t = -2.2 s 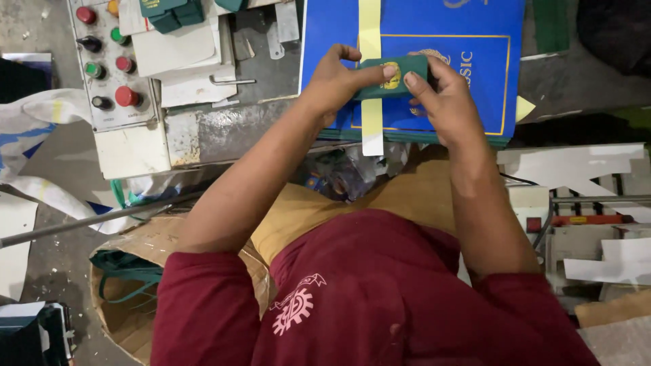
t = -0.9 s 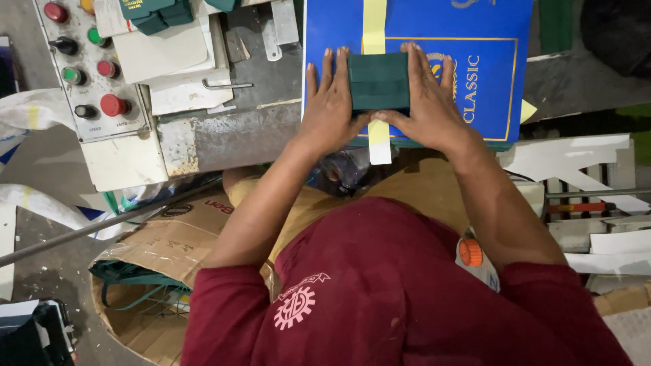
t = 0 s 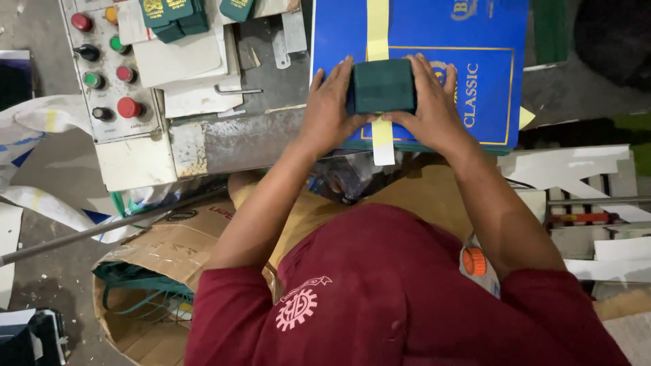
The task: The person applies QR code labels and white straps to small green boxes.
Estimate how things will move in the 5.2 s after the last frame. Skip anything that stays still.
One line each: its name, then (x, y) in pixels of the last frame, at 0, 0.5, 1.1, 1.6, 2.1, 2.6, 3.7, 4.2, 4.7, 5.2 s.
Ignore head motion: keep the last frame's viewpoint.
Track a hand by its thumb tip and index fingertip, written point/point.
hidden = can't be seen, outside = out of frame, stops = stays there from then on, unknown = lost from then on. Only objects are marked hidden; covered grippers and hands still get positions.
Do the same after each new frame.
stack of green tags (small green box): (384, 86) (392, 112) (370, 145) (365, 113) (388, 88) (393, 73) (398, 76) (399, 78) (400, 77) (393, 78)
white paper strap with yellow backing: (381, 124) (381, 124) (381, 124) (381, 124) (381, 124) (381, 124) (381, 124) (381, 124) (381, 124) (377, 44)
left hand: (372, 120)/(347, 57) (364, 140)/(361, 75) (327, 110)/(358, 137) (342, 114)/(331, 98) (371, 90)/(350, 65) (380, 67)/(350, 45) (385, 75)/(379, 56) (380, 95)/(386, 68) (383, 92)/(384, 72) (378, 95)/(380, 73)
right hand: (384, 118)/(412, 56) (393, 151)/(410, 78) (396, 147)/(399, 144) (392, 125)/(403, 100) (415, 86)/(408, 66) (419, 68)/(413, 59) (416, 75)/(415, 61) (416, 77)/(414, 64) (413, 29)/(410, 33) (407, 47)/(405, 39)

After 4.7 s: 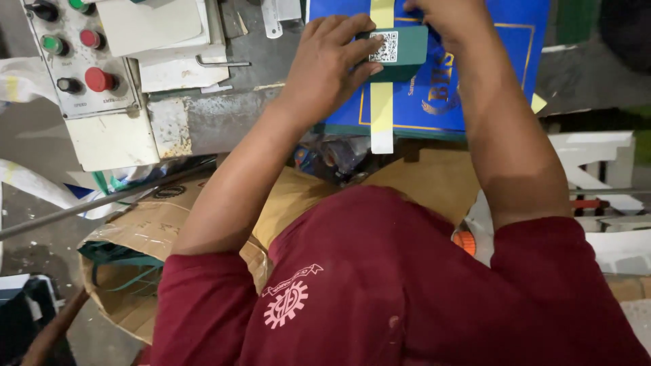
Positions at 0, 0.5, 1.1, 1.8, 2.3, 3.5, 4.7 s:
stack of green tags (small green box): (397, 51) (389, 53) (383, 53) (390, 61) (388, 60) (393, 54) (397, 58)
white paper strap with yellow backing: (381, 89) (387, 11) (380, 50) (389, 59) (387, 59) (390, 53) (386, 82)
left hand: (377, 69)/(379, 45) (371, 73)/(374, 46) (371, 74)/(366, 52) (369, 81)/(362, 62) (370, 76)/(373, 55) (372, 77)/(376, 53) (371, 82)/(372, 59)
right hand: outside (406, 13)/(405, 3) (401, 63)/(389, 52) (398, 77)/(392, 68) (397, 81)/(392, 66) (390, 73)/(393, 65) (403, 127)/(392, 122)

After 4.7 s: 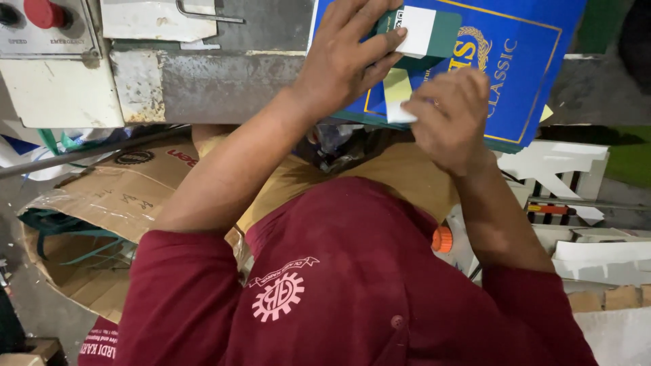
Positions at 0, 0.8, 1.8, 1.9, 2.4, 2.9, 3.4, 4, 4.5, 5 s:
stack of green tags (small green box): (422, 37) (404, 41) (409, 37) (408, 36) (402, 41) (401, 75) (401, 72) (406, 72) (411, 67) (407, 61)
white paper strap with yellow backing: (405, 63) (404, 43) (406, 37) (406, 38) (403, 40) (401, 75) (401, 72) (407, 72) (403, 67) (384, 63)
left hand: (387, 61)/(395, 34) (376, 62)/(395, 34) (380, 60)/(382, 32) (379, 61)/(382, 32) (387, 48)/(380, 31) (386, 109)/(394, 30) (388, 108)/(399, 32) (398, 112)/(397, 29) (390, 104)/(392, 23) (387, 109)/(386, 31)
right hand: (414, 116)/(406, 109) (410, 48)/(426, 47) (401, 44)/outside (399, 34)/outside outside (406, 114)/(424, 31) (400, 117)/(417, 34) (383, 116)/(433, 28) (400, 109)/(461, 1) (385, 116)/(465, 4)

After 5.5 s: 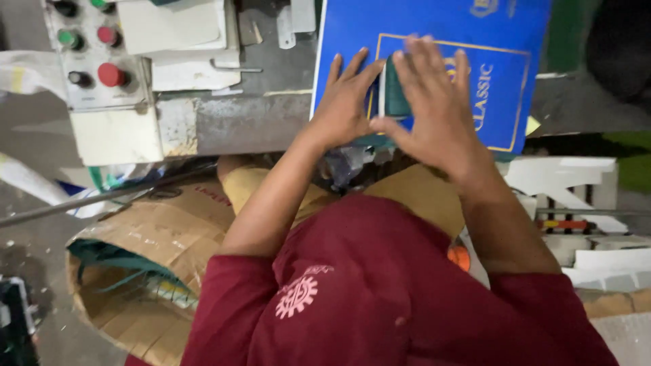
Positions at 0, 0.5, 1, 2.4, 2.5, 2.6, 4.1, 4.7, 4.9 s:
stack of green tags (small green box): (395, 87) (405, 90) (413, 87) (351, 143) (357, 139) (363, 134) outside outside outside
white paper strap with yellow backing: (382, 89) (405, 90) (416, 87) (372, 152) (383, 147) (388, 142) outside outside outside
left hand: (388, 125)/(381, 62) (389, 124)/(374, 48) (385, 109)/(382, 64) (373, 145)/(331, 97) (379, 149)/(336, 91) (377, 141)/(336, 88) (300, 118)/(294, 110) (303, 108)/(295, 100) (303, 106)/(296, 100)
right hand: (370, 126)/(396, 50) (410, 119)/(428, 73) (405, 124)/(468, 45) (378, 144)/(377, 109) (385, 137)/(391, 105) (389, 134)/(399, 103) outside outside (462, 56)/(476, 43)

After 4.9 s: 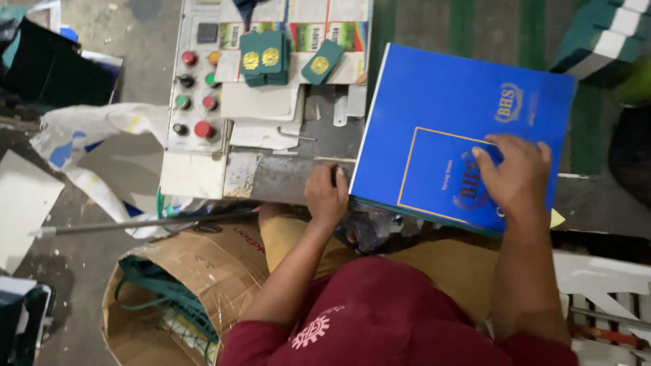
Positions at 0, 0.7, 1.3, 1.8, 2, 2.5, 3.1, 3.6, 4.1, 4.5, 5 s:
white paper strap with yellow backing: hidden hidden hidden hidden hidden hidden hidden hidden outside (521, 88) (380, 127)
left hand: (340, 170)/(335, 164) (350, 160)/(343, 158) (349, 158)/(339, 162) (347, 157)/(337, 164) (349, 157)/(339, 164) (346, 157)/(334, 164) (346, 161)/(334, 168) (342, 162)/(331, 169) (341, 158)/(332, 165) (336, 157)/(331, 159) (386, 193)/(383, 198)
right hand: (477, 150)/(489, 142) (507, 166)/(513, 168) (629, 239)/(637, 238) (511, 234)/(517, 217) (516, 235)/(528, 224) (519, 232)/(533, 233) (525, 233)/(536, 234) (542, 232)/(550, 236) outside/(645, 219) (486, 179)/(490, 171) (398, 188)/(397, 184)

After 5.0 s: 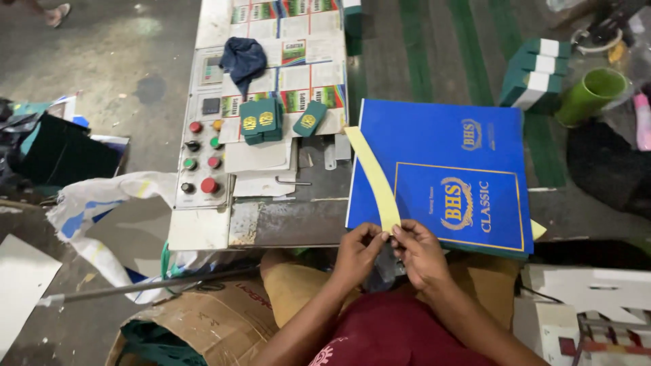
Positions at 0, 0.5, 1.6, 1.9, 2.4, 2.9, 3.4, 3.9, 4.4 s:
white paper strap with yellow backing: (374, 177) (375, 172) (365, 184) (365, 184) (369, 173) (367, 180) (358, 184) (357, 195) (340, 199)
left hand: (385, 234)/(383, 239) (384, 234)/(378, 238) (389, 246)/(387, 243) (389, 249)/(388, 245) (386, 244)/(380, 242) (380, 248)/(374, 243) (380, 246)/(373, 244) (382, 235)/(381, 242) (376, 233)/(380, 241)
right hand: (396, 231)/(394, 227) (394, 238)/(400, 220) (398, 238)/(410, 221) (401, 238)/(410, 226) (395, 237)/(407, 226) (400, 236)/(402, 225) (399, 233)/(395, 228) (388, 240)/(389, 234) (383, 243)/(383, 237)

